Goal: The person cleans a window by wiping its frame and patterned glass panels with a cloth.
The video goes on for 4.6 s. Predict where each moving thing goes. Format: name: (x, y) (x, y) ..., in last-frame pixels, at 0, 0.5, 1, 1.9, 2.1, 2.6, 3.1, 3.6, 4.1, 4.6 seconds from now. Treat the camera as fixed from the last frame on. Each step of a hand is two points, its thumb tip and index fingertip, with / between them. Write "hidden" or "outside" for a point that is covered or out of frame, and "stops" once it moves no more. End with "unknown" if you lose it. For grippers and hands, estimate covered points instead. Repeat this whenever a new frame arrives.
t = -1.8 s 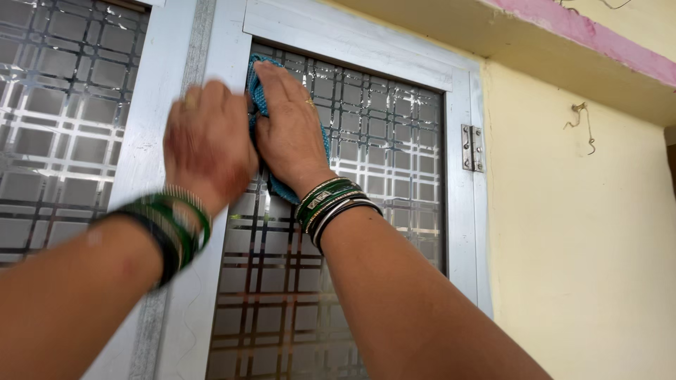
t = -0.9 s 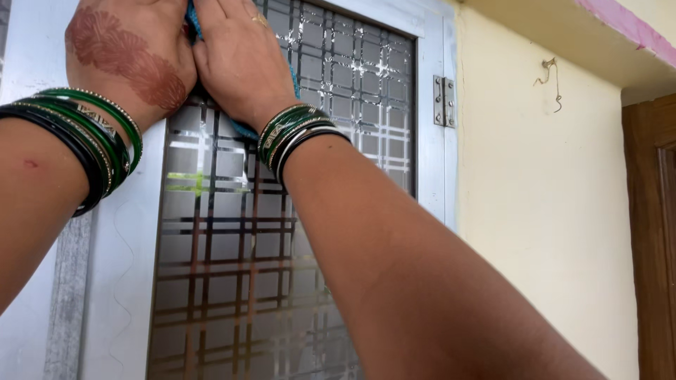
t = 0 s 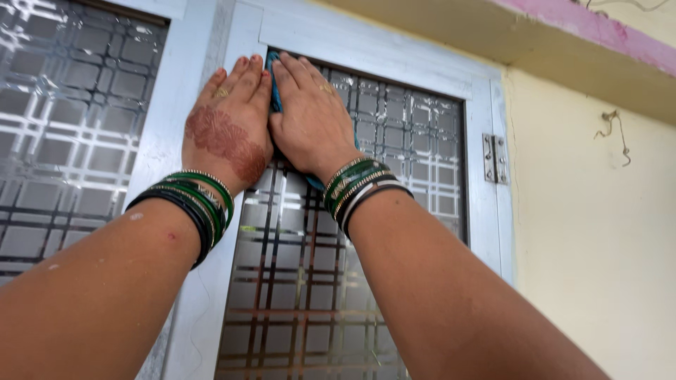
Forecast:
blue checked cleaning cloth: (308, 119) (341, 126) (324, 140) (367, 199) (378, 230) (402, 154) (391, 234) (398, 155) (376, 135) (424, 144)
left hand: (259, 106)/(262, 67) (250, 106)/(263, 68) (257, 117)/(264, 72) (294, 144)/(309, 95) (327, 171)/(330, 128) (330, 180)/(326, 131) (336, 176)/(328, 136) (341, 181)/(327, 137) (330, 187)/(324, 137) (330, 185)/(323, 135)
right hand: (282, 112)/(279, 60) (319, 116)/(326, 68) (291, 127)/(275, 79) (341, 196)/(329, 139) (350, 229)/(339, 172) (384, 143)/(388, 95) (384, 253)/(344, 202) (379, 139)/(394, 94) (363, 127)/(368, 80) (410, 131)/(417, 87)

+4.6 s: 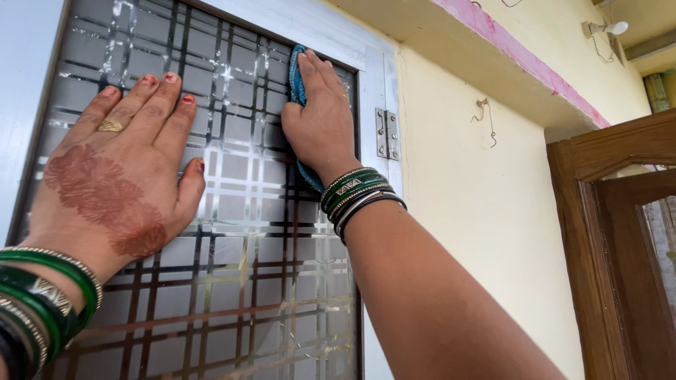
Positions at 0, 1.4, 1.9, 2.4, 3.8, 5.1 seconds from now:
blue checked cleaning cloth: (315, 119) (314, 141) (325, 118) (325, 117) (332, 198) (284, 220)
left hand: (192, 162)/(179, 97) (288, 165)/(278, 113) (290, 167)/(278, 115) (288, 168)/(279, 115) (285, 160)/(274, 119) (227, 109)/(254, 70)
right hand: (299, 104)/(305, 53) (296, 130)/(287, 86) (313, 97)/(322, 62) (310, 87)/(331, 78) (311, 183)/(327, 141) (300, 168)/(290, 141)

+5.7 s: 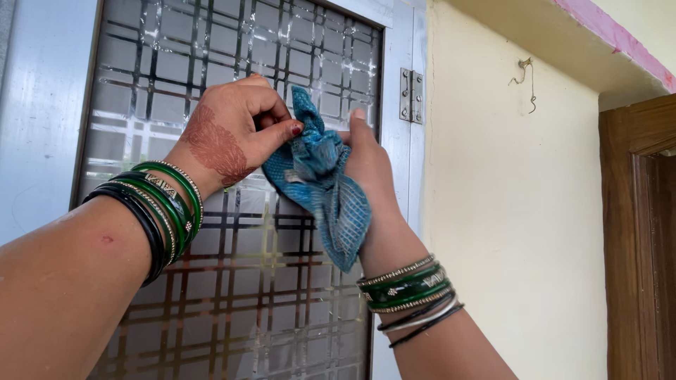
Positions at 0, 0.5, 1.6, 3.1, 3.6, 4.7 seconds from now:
blue checked cleaning cloth: (318, 177) (301, 196) (276, 154) (220, 166) (191, 261) (204, 239)
left hand: (302, 133)/(287, 126) (282, 126)/(250, 135) (228, 89)/(241, 61) (239, 159)/(222, 70) (205, 273)/(180, 197) (226, 247)/(215, 174)
right hand: (357, 116)/(320, 138) (379, 120)/(373, 125) (251, 132)/(256, 81) (194, 188)/(185, 144) (177, 301)/(162, 242) (207, 267)/(191, 226)

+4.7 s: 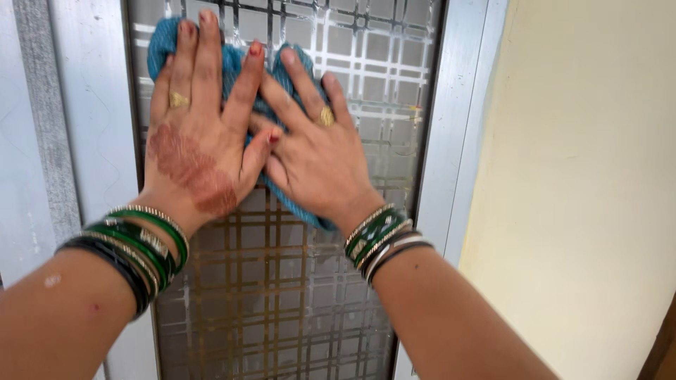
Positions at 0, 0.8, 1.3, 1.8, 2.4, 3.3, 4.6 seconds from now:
blue checked cleaning cloth: (251, 116) (292, 242) (292, 249) (358, 206) (369, 255) (388, 99) (356, 374)
left hand: (273, 126)/(256, 41) (301, 245)/(270, 180) (310, 248)/(259, 199) (387, 203)/(386, 149) (392, 262)/(389, 228) (406, 86)/(403, 59) outside/(376, 354)
right hand: (257, 146)/(239, 104) (346, 261)/(328, 227) (360, 238)/(357, 194) (411, 214)/(444, 175) (416, 216)/(444, 176) (425, 227)/(443, 183) (403, 246)/(435, 186)

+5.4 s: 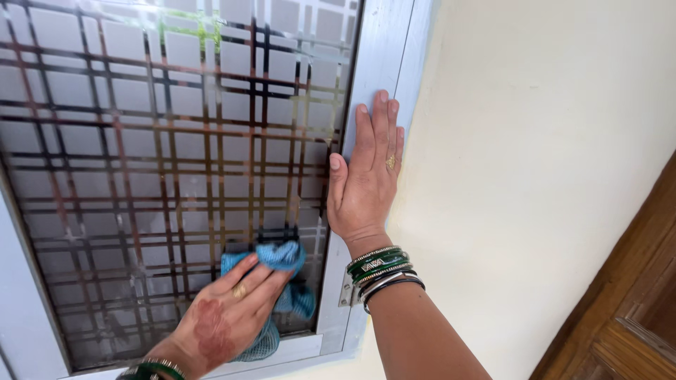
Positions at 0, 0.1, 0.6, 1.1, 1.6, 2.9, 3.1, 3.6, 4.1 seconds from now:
blue checked cleaning cloth: (264, 296) (261, 292) (267, 245) (261, 285) (276, 152) (218, 54) (246, 104) (248, 255) (137, 293)
left hand: (266, 295)/(288, 265) (257, 292)/(281, 258) (270, 247)/(289, 209) (253, 291)/(285, 256) (282, 160)/(300, 102) (254, 38)/outside (288, 130)/(294, 47) (260, 273)/(290, 235) (168, 304)/(158, 257)
right hand: (336, 149)/(363, 104) (334, 150)/(360, 105) (334, 149)/(361, 104) (327, 149)/(357, 103) (331, 151)/(360, 104) (321, 153)/(354, 105) stops

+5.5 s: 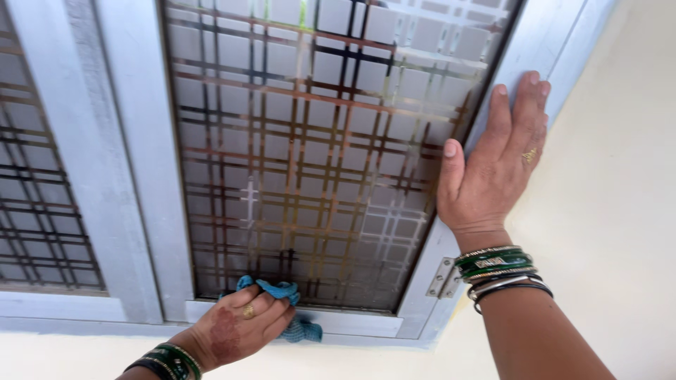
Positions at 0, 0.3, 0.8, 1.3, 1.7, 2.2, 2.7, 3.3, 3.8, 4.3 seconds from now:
blue checked cleaning cloth: (269, 306) (220, 302) (165, 227) (145, 175) outside outside outside outside outside outside
left hand: (268, 323)/(291, 308) (213, 319)/(229, 303) (189, 259)/(176, 202) (190, 189)/(146, 118) outside outside outside outside outside outside
right hand: (454, 139)/(501, 88) (452, 138)/(500, 88) (448, 140)/(498, 93) (445, 141)/(498, 92) (442, 143)/(497, 94) (284, 9)/outside outside outside unknown

